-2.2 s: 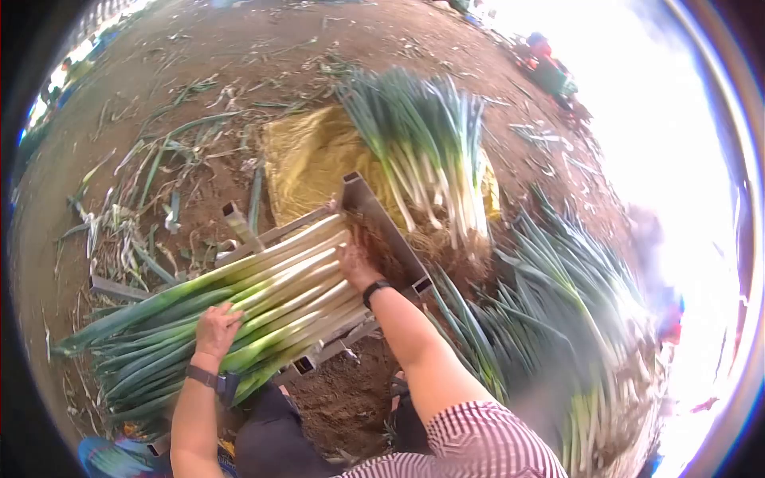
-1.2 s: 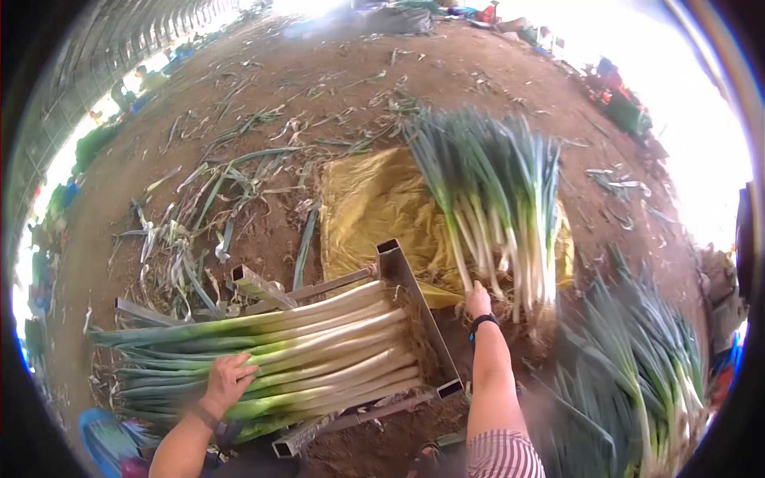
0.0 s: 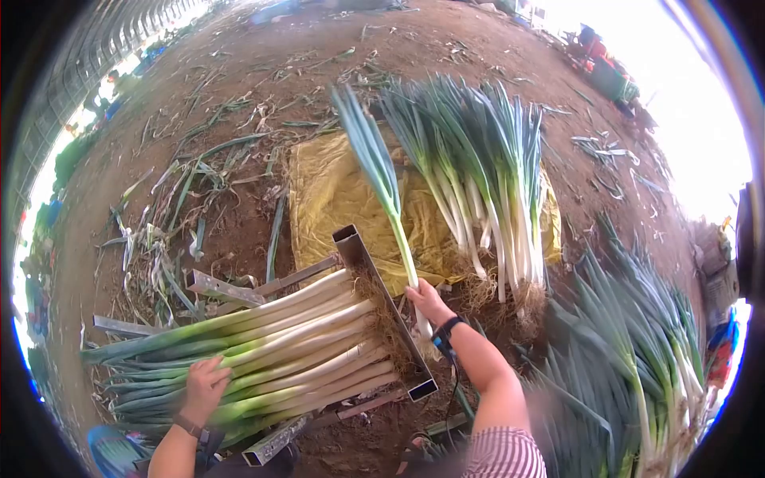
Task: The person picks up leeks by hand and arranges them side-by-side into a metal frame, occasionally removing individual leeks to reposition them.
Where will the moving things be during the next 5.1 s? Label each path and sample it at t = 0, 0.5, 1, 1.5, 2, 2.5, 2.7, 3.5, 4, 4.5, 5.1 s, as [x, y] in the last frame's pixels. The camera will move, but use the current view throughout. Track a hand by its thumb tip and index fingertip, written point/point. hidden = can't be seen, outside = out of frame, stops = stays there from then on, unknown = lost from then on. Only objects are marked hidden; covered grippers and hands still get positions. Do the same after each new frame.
leek with a slender white stalk: [393, 215] [370, 214] stops
leek with a bent green leaf: [455, 197] [454, 197] [428, 180] [134, 226] [173, 409] [130, 402] [149, 351] [197, 330] [203, 333] [220, 338] [241, 334]
left hand: [227, 384]/[228, 374] [227, 384]/[228, 375] [227, 382]/[228, 373] [227, 381]/[229, 373] [172, 370]/[176, 341] [53, 373]/[43, 346] [74, 352]/[68, 336] [58, 355]/[51, 350] [181, 348]/[179, 334] [199, 360]/[201, 341] [157, 349]/[158, 352]
right hand: [408, 289]/[410, 288] [467, 276]/[474, 273] [436, 267]/[430, 273] [283, 460]/[268, 430] [339, 472]/[320, 450] [296, 394]/[263, 377] [280, 318]/[262, 306] [343, 293]/[334, 285] [340, 300]/[332, 291] [348, 299]/[341, 292] [353, 283]/[361, 284]

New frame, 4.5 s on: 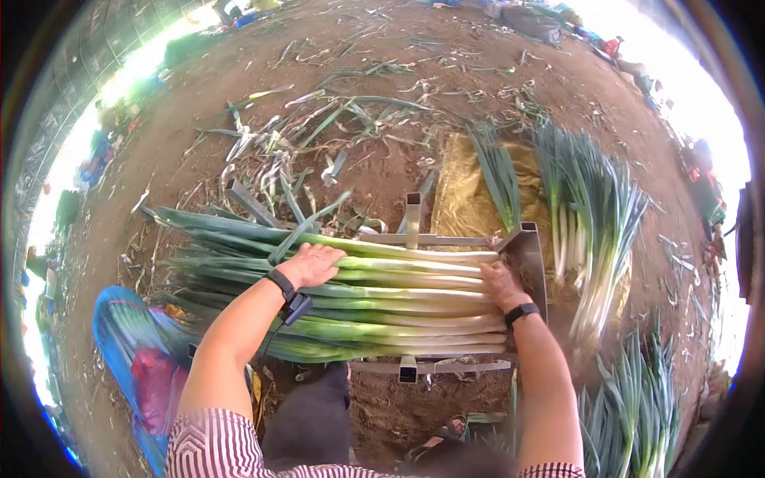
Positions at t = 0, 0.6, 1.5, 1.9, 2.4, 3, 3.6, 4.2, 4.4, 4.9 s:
leek with a long white stalk: hidden hidden [598, 253] [591, 254] [586, 248] [551, 159] [331, 273] [353, 263] [351, 267] [346, 263]
left hand: [334, 271]/[340, 256] [278, 244]/[274, 247] [391, 302]/[401, 277] [390, 309]/[405, 281] [395, 309]/[407, 280] [397, 306]/[406, 282] [398, 305]/[405, 284] [398, 299]/[404, 283] [400, 299]/[406, 285] [373, 280]/[378, 275]
right hand: [486, 277]/[480, 269] [492, 266]/[491, 271] [591, 295]/[587, 293] [571, 313]/[578, 313] [576, 320]/[572, 321] [549, 369]/[558, 330] [450, 282]/[447, 266] [465, 277]/[464, 272] [467, 274]/[466, 270] [467, 274]/[471, 269]

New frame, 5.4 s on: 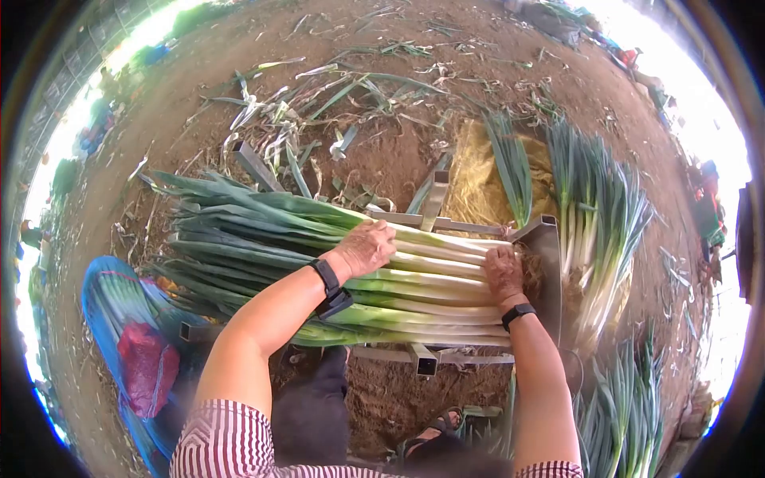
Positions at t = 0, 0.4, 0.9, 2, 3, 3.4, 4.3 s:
left hand: [385, 261]/[393, 246] [386, 261]/[382, 231] [391, 264]/[382, 235] [392, 266]/[383, 232] [392, 273]/[383, 241] [393, 273]/[382, 240] [396, 271]/[390, 235]
right hand: [486, 261]/[489, 257] [487, 267]/[493, 260] [468, 286]/[478, 263] [425, 332]/[441, 285] [454, 276]/[470, 254] [456, 274]/[474, 251] [491, 270]/[497, 256]

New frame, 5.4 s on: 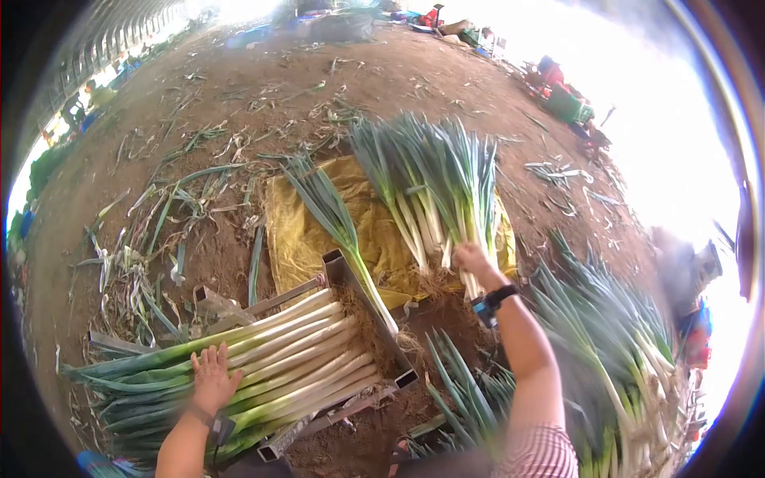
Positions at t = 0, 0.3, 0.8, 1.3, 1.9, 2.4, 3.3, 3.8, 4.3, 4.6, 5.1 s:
thick leek with broad leaves: [396, 209] [398, 212] [403, 244] [402, 247] [342, 203] [168, 346] [208, 343] [206, 347] [212, 343] stops
left hand: [240, 374]/[219, 345] [239, 375]/[219, 346] [238, 378]/[220, 344] [241, 374]/[220, 345] [241, 373]/[221, 344] [240, 373]/[222, 350] [240, 374]/[222, 351] [230, 365]/[210, 341] stops
right hand: [452, 248]/[451, 250] [423, 270]/[432, 263] [421, 337]/[421, 338] [407, 312]/[410, 310] [366, 357]/[365, 325] [231, 355]/[220, 335] [266, 330]/[262, 321] [267, 331]/[264, 325] [304, 304]/[315, 294] [281, 357]/[278, 329] [519, 369]/[514, 367]

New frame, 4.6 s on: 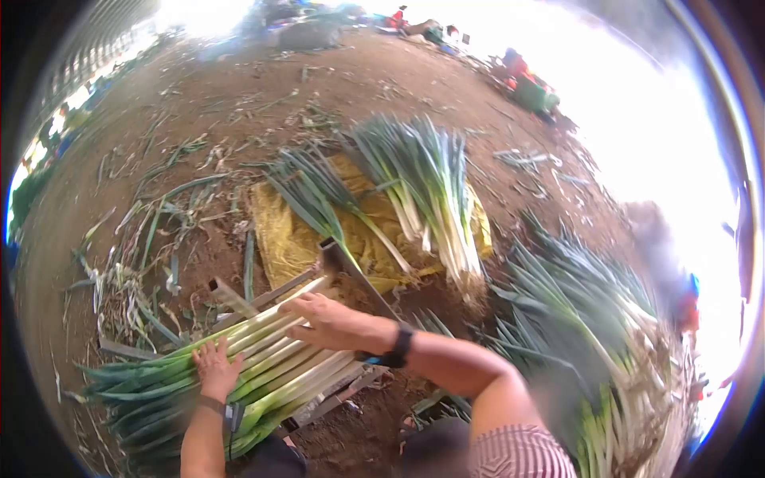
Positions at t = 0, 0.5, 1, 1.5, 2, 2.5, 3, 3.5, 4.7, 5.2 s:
leek with a slender white stalk: [333, 233] [333, 233] [342, 245] [348, 230] [365, 238] [295, 263] [141, 341] [187, 352] [237, 326] [222, 331]
left hand: [238, 357]/[220, 339] [235, 357]/[219, 338] [236, 359]/[216, 338] [239, 357]/[217, 337] [240, 356]/[218, 337] [242, 354]/[219, 335] [242, 354]/[220, 337] [242, 357]/[220, 341] [239, 357]/[221, 347] [218, 353]/[209, 346]
right hand: [295, 328]/[289, 306] [504, 329]/[499, 329] [375, 301]/[379, 292] [393, 285]/[388, 288] [410, 285]/[408, 292] [423, 395]/[409, 379] [251, 386]/[240, 362] [249, 316]/[247, 304] [307, 286]/[309, 281] [310, 288]/[311, 284]

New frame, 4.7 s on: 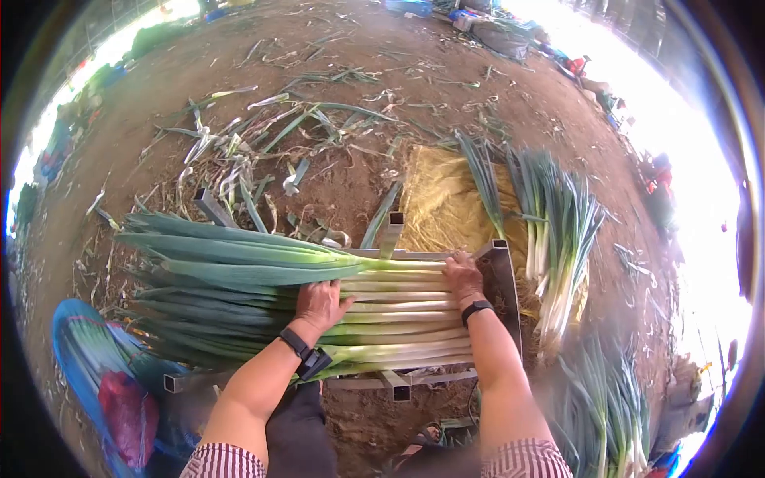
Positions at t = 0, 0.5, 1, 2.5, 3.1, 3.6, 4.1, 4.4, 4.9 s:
leek with a slender white stalk: [349, 263] [342, 261] [328, 257] [327, 257] [326, 260] [328, 257] [337, 262] stops
left hand: [352, 297]/[337, 277] [338, 283]/[331, 270] [332, 270]/[330, 259] [331, 259]/[328, 257] [332, 264]/[327, 265] [334, 282]/[328, 254] [342, 286]/[329, 256] [344, 291]/[329, 260] [342, 260]/[337, 245]
right hand: [445, 269]/[449, 265] [446, 271]/[449, 269] [434, 271]/[436, 265] [339, 296]/[359, 271] [342, 301]/[355, 274] [343, 300]/[354, 273] [376, 288]/[392, 263] [380, 293]/[394, 270] [382, 293]/[395, 268]

